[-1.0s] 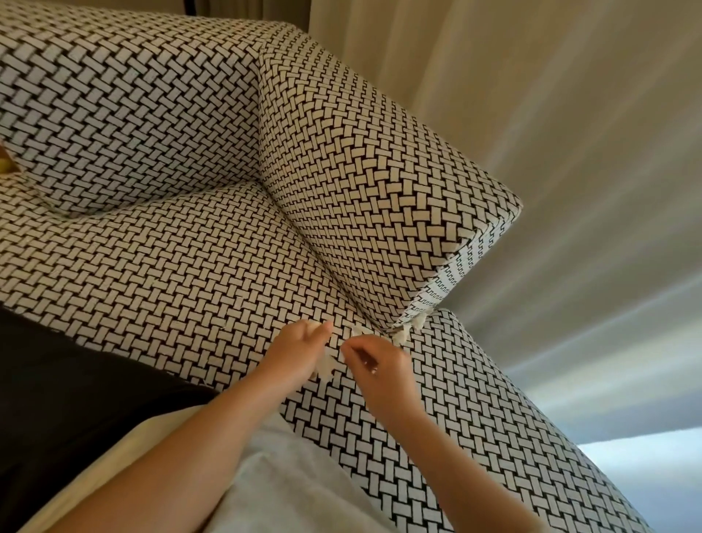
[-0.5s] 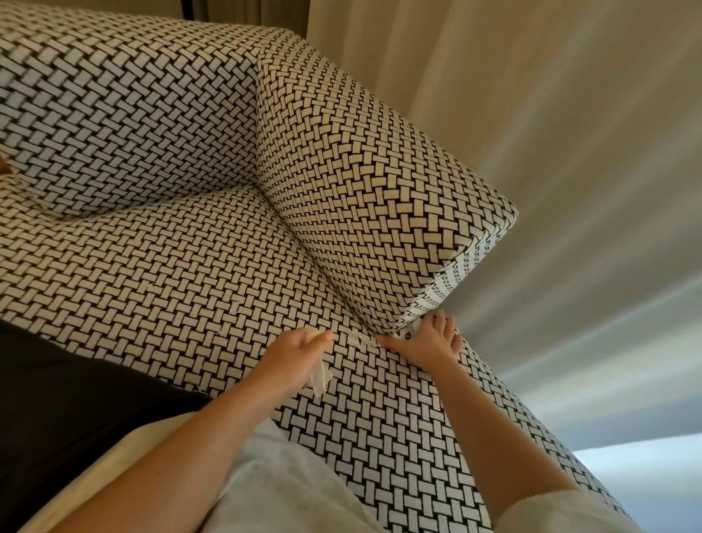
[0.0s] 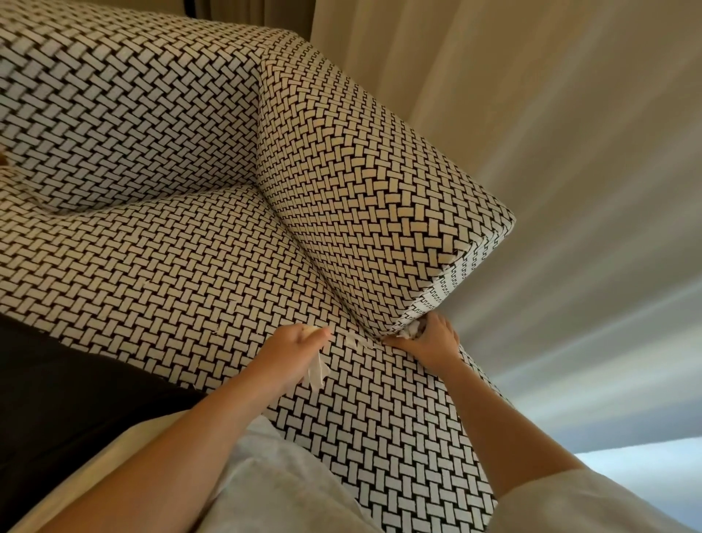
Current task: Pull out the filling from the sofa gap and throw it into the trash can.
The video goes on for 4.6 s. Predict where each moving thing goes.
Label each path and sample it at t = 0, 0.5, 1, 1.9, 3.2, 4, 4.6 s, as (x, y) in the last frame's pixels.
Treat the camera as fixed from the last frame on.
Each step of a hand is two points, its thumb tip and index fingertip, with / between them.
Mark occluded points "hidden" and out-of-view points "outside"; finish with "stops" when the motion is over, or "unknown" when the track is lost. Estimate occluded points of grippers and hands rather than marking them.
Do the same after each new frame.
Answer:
white tissue scraps: (316, 367) (316, 370) (316, 371) (318, 371) (181, 306) hidden hidden
crumpled white tissue: (412, 327) (410, 330) (402, 339) (346, 341) (258, 272) outside outside
left hand: (328, 323)/(326, 346) (330, 326)/(324, 349) (328, 327)/(324, 349) (330, 326)/(325, 348) (183, 264)/(195, 267) outside outside
right hand: (383, 336)/(418, 318) (415, 324)/(411, 329) (412, 328)/(404, 333) (326, 350)/(354, 307) (251, 271)/(251, 279) outside outside

